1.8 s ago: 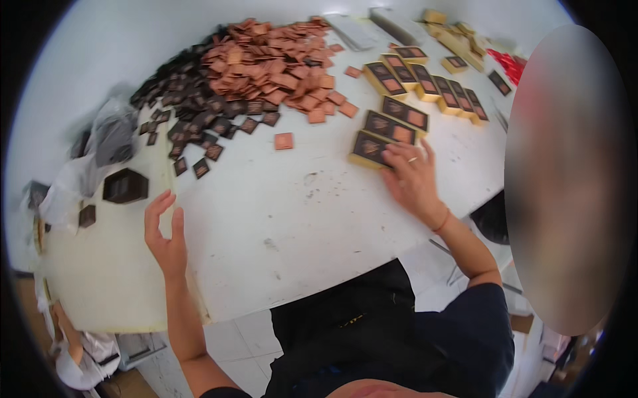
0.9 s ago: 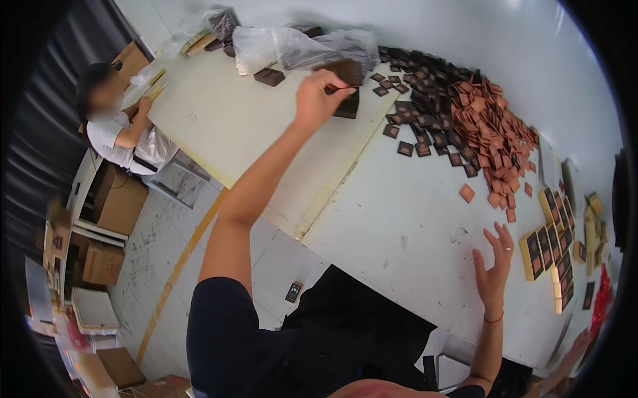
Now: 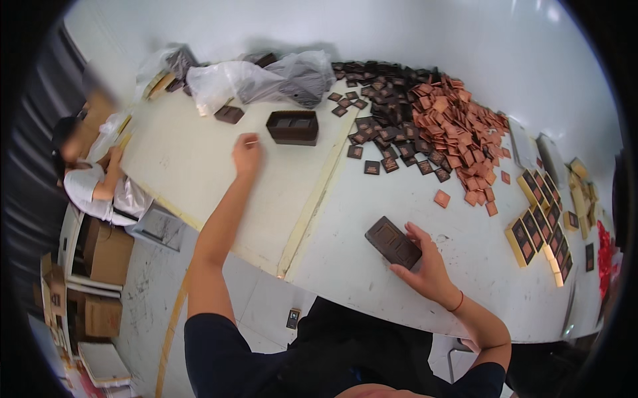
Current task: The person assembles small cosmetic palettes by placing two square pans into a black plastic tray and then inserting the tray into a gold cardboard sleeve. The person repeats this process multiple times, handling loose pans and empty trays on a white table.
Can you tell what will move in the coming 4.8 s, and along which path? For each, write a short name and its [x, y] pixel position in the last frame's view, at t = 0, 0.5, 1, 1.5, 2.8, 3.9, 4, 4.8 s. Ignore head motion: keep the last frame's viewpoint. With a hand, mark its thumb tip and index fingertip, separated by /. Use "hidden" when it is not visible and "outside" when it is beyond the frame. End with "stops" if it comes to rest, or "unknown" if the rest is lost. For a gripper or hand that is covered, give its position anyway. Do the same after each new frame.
stack of dark plastic trays: [393, 244] [407, 228] [400, 195] stops
left hand: [254, 136]/[252, 134] [250, 139]/[249, 136] [251, 134]/[251, 132] [371, 209]/[378, 199] [410, 257]/[423, 252] [411, 251]/[423, 250] [410, 249]/[420, 249] [415, 252]/[423, 252]
right hand: [395, 268]/[410, 225] [412, 260]/[433, 224] [441, 255]/[467, 229] [515, 304]/[516, 299] [553, 318]/[558, 320] [559, 312]/[572, 319] [561, 313]/[575, 320] [543, 298]/[555, 307]

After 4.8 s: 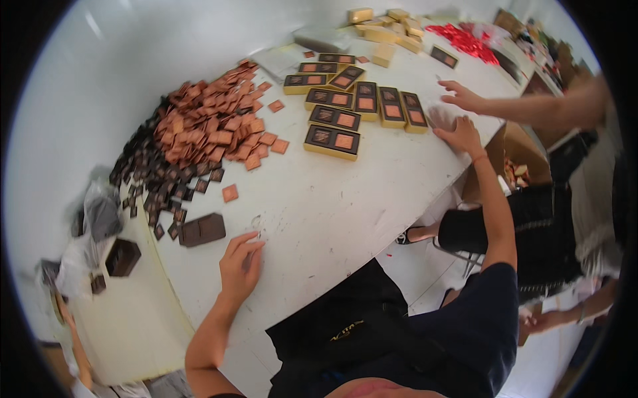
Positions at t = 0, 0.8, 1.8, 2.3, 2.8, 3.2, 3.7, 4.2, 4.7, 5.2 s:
clear plastic sleeve: [443, 119] [251, 229] [264, 259] [265, 260] [256, 261] [234, 244] [254, 249] [252, 251] [265, 272] [272, 275]
left hand: [257, 250]/[260, 244] [267, 250]/[262, 232] [277, 281]/[243, 235] [278, 282]/[254, 242] [263, 275]/[235, 238] [256, 267]/[226, 249] [289, 278]/[247, 248] [279, 265]/[226, 231] [296, 289]/[252, 262] [299, 293]/[265, 263]
right hand: [436, 133]/[456, 125] [280, 269]/[280, 206] [272, 255]/[268, 247] [271, 260]/[257, 253] [265, 240]/[259, 240] [267, 240]/[262, 195] [262, 259]/[251, 226] [264, 253]/[257, 238] [268, 244]/[249, 229] [270, 260]/[260, 259]

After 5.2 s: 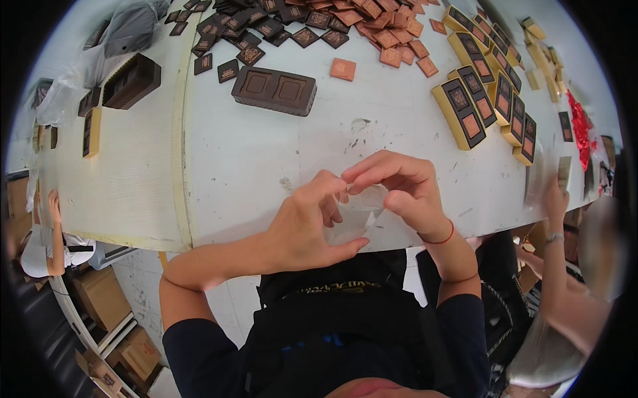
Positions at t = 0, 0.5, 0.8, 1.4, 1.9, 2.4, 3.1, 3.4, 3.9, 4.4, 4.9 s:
gold box with two-pan tray: [459, 113] [459, 113] [459, 113] [459, 113] [459, 113] [459, 113] [444, 134] [421, 198] [396, 182] [364, 206] [366, 209]
clear plastic sleeve: [355, 211] [355, 211] [350, 210] [340, 196] [333, 182] [356, 221] [340, 182] [344, 178] [360, 184] [362, 207] [367, 211]
left hand: [360, 242]/[350, 187] [360, 241]/[353, 175] [360, 245]/[354, 169] [356, 237]/[330, 170] [354, 214]/[326, 153] [324, 235]/[344, 186] [318, 201]/[323, 151] [322, 202]/[330, 158] [331, 213]/[338, 162] [339, 239]/[364, 177] [358, 211]/[376, 196]
right hand: [375, 198]/[362, 187] [367, 209]/[359, 187] [363, 204]/[353, 188] [353, 209]/[340, 177] [349, 195]/[351, 160] [356, 183]/[326, 180] [448, 165]/[470, 140] [429, 228]/[446, 192] [416, 209]/[429, 167] [327, 235]/[394, 193] [391, 221]/[394, 214]

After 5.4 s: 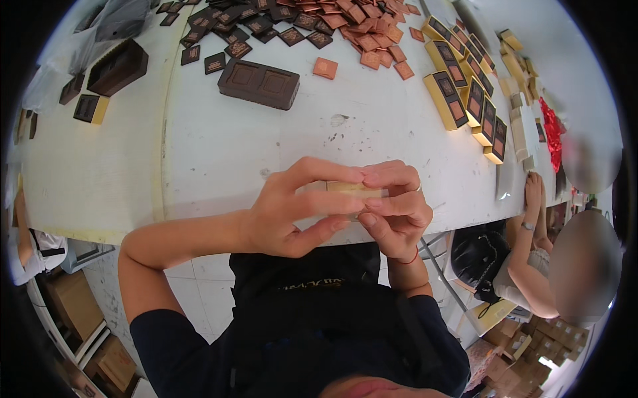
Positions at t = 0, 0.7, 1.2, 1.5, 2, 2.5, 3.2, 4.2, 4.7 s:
gold box with two-pan tray: [351, 197] [344, 210] [338, 195] [348, 195] [529, 137] [523, 139] stops
stack of dark plastic trays: [258, 84] [258, 84] [258, 84] [258, 84] [258, 84] [258, 84] [238, 70] [258, 64] [258, 64]
clear plastic sleeve: [351, 199] [345, 210] [339, 195] [348, 195] [529, 137] [523, 139] stops
stack of flat clear plastic sleeves: [504, 182] [504, 182] [504, 182] [504, 182] [504, 182] [496, 189] [422, 164] [403, 81] [435, 95]
left hand: [339, 215]/[356, 205] [325, 220]/[328, 224] [332, 206]/[339, 209] [335, 202]/[339, 207] [308, 164]/[314, 162] [310, 175]/[316, 172] [278, 102]/[297, 73] [327, 105]/[341, 84] [329, 121]/[326, 108]
right hand: [356, 217]/[366, 209] [353, 231]/[356, 222] [360, 222]/[355, 209] [364, 218]/[358, 208] [522, 128]/[535, 130] [494, 173]/[502, 186] [436, 182]/[437, 170] [403, 101]/[415, 88] [404, 176]/[391, 156]

